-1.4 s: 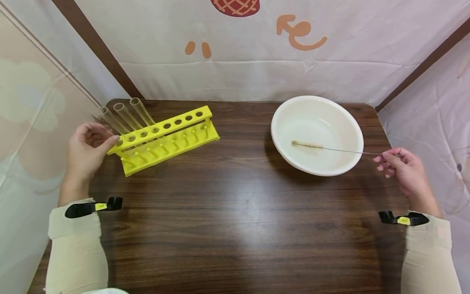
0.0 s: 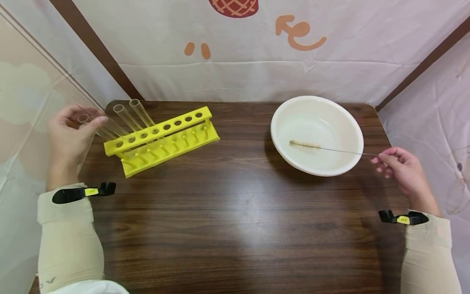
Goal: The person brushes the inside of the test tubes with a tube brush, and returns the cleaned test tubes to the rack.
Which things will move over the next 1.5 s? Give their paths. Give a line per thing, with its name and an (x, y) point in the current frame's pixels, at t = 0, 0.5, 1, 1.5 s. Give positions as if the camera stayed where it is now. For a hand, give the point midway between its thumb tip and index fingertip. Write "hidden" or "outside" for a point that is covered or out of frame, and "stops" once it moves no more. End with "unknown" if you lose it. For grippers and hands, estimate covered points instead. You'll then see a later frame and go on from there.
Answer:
clear glass test tube: (112, 125) (85, 99) (94, 89) (221, 101)
left hand: (94, 116) (60, 80) (90, 59) (215, 94)
right hand: (369, 156) (364, 160) (371, 154) (378, 148)

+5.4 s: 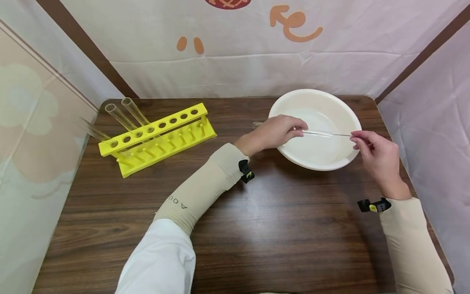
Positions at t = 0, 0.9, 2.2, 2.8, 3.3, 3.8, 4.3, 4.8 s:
wire-handled tube brush: (308, 131) (306, 133) (306, 130) (312, 132) (313, 131) (314, 131) (315, 131) (322, 134)
clear glass test tube: (292, 130) (290, 128) (289, 126) (290, 125) (288, 124) (288, 122) (287, 122) (284, 121)
left hand: (296, 133) (291, 133) (292, 130) (291, 130) (289, 128) (288, 128) (287, 127) (284, 127)
right hand: (342, 137) (340, 151) (344, 145) (353, 145) (351, 143) (351, 146) (354, 146) (356, 150)

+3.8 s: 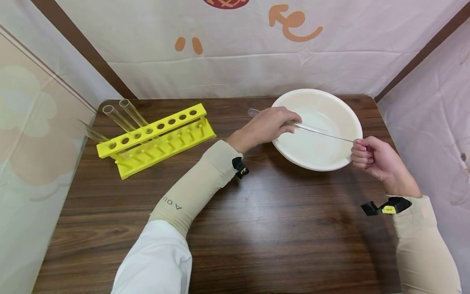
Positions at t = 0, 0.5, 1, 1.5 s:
wire-handled tube brush: (314, 131) (315, 131) (322, 134) (328, 132)
clear glass test tube: (288, 123) (287, 122) (284, 122) (277, 121)
left hand: (288, 128) (286, 128) (283, 127) (278, 125)
right hand: (351, 146) (354, 147) (356, 151) (362, 144)

